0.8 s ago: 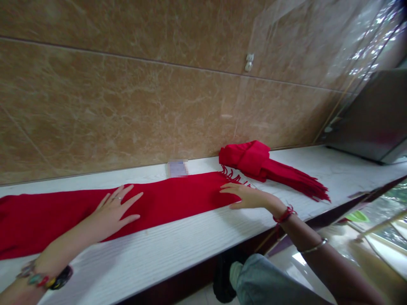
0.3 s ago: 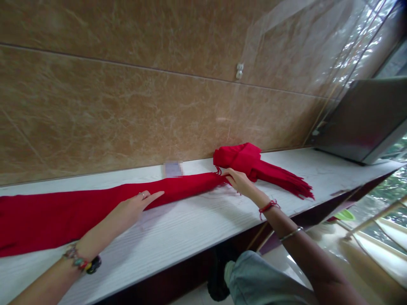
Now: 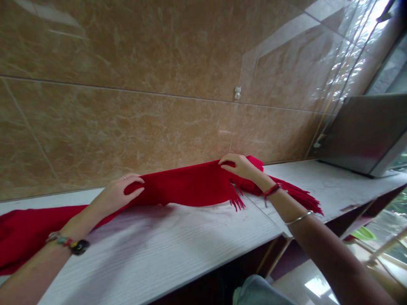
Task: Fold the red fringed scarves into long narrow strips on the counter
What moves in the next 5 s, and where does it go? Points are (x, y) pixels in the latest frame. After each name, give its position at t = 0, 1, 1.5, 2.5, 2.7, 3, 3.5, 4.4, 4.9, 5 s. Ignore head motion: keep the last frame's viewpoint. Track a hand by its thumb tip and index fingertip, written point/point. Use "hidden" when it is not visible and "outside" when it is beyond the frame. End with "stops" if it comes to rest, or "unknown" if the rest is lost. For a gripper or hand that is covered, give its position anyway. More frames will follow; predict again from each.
long red fringed scarf: (137, 193) (91, 190) (85, 202) (125, 240) (120, 225) (143, 247) (132, 240) (129, 239) stops
left hand: (139, 190)/(145, 185) (76, 176)/(82, 173) (73, 171)/(76, 176) (141, 215)/(143, 212) (167, 214)/(166, 202) unknown
right hand: (224, 166)/(219, 168) (236, 146)/(233, 145) (228, 162)/(227, 162) (227, 190)/(222, 190) (221, 192)/(216, 189) (231, 191)/(227, 191) (214, 194)/(212, 195) (216, 194)/(214, 193) (216, 194)/(214, 194) (218, 191)/(214, 192)

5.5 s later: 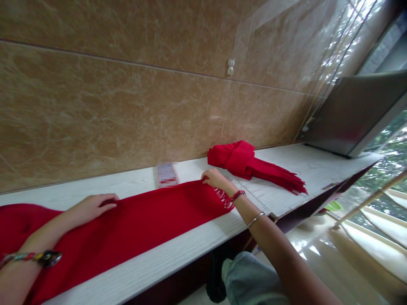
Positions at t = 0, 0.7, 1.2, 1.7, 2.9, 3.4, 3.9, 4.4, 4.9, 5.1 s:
long red fringed scarf: (108, 236) (108, 235) (109, 216) (109, 216) (90, 223) (89, 222) (94, 221) (92, 219) (86, 223) (86, 223)
left hand: (117, 204)/(119, 205) (121, 200)/(126, 189) (157, 236)/(163, 212) (167, 223)/(169, 203) (150, 239)/(156, 212) stops
right hand: (204, 182)/(201, 183) (205, 174)/(198, 169) (214, 196)/(211, 192) (199, 186)/(199, 178) (217, 181)/(213, 182) (211, 184)/(204, 182) (223, 188)/(216, 189) (221, 190)/(216, 193) (199, 203)/(195, 191) (220, 195)/(214, 192)

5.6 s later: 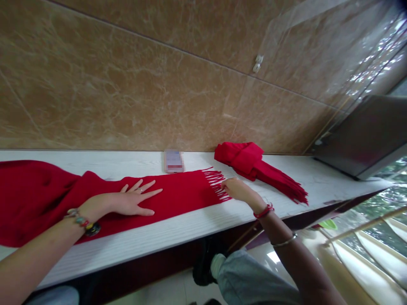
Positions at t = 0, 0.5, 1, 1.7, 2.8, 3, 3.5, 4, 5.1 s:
long red fringed scarf: (99, 186) (104, 186) (101, 187) (101, 187) (101, 187) (101, 187) (68, 220) (76, 216) (144, 192)
left hand: (153, 214)/(160, 191) (152, 213)/(160, 191) (152, 213)/(160, 191) (152, 214)/(158, 190) (139, 190)/(147, 182) (144, 185)/(151, 180) (135, 184)/(135, 182) (136, 182)/(137, 182) (199, 160)/(200, 156)
right hand: (228, 188)/(223, 192) (221, 187)/(216, 190) (207, 184)/(204, 175) (205, 189)/(202, 182) (172, 211)/(168, 203) (162, 219)/(159, 221) (144, 225)/(132, 221) (148, 217)/(145, 222) (227, 190)/(215, 185)

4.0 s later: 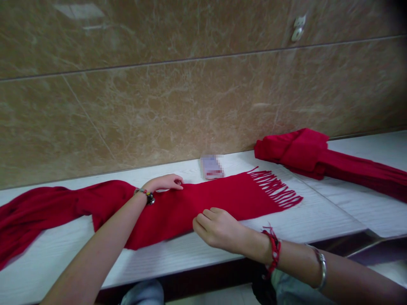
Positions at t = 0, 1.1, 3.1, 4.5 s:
long red fringed scarf: (146, 222) (193, 200) (148, 201) (153, 203)
left hand: (183, 190)/(183, 189) (241, 162)/(240, 156) (152, 184)/(155, 183) (145, 199)/(146, 193)
right hand: (201, 225)/(199, 230) (286, 194)/(268, 189) (277, 154)/(277, 154) (269, 171)/(263, 170)

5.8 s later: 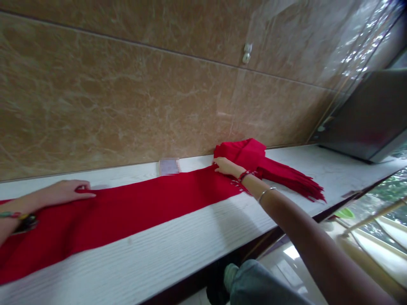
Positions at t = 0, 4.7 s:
left hand: (98, 188)/(84, 193) (172, 211)/(175, 196)
right hand: (215, 170)/(212, 164) (235, 185)/(234, 189)

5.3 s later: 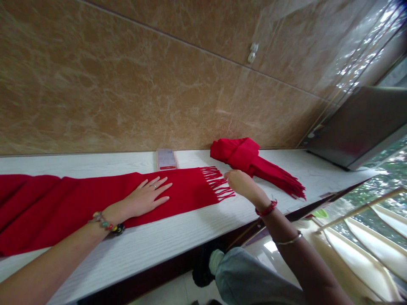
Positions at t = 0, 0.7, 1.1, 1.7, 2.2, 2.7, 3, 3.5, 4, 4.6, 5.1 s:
long red fringed scarf: (102, 195) (96, 199) (96, 199) (96, 199) (96, 199) (11, 210) (10, 213) (18, 212) (13, 217) (15, 222) (16, 218)
right hand: (226, 180)/(222, 183) (198, 177)/(196, 169) (204, 176)/(202, 167) (187, 197)/(183, 182) (183, 212)/(179, 194) (133, 222)/(128, 222) (138, 222)/(134, 226) (124, 229)/(125, 233) (122, 226)/(121, 229) (121, 234)/(124, 238) (112, 230)/(115, 209)

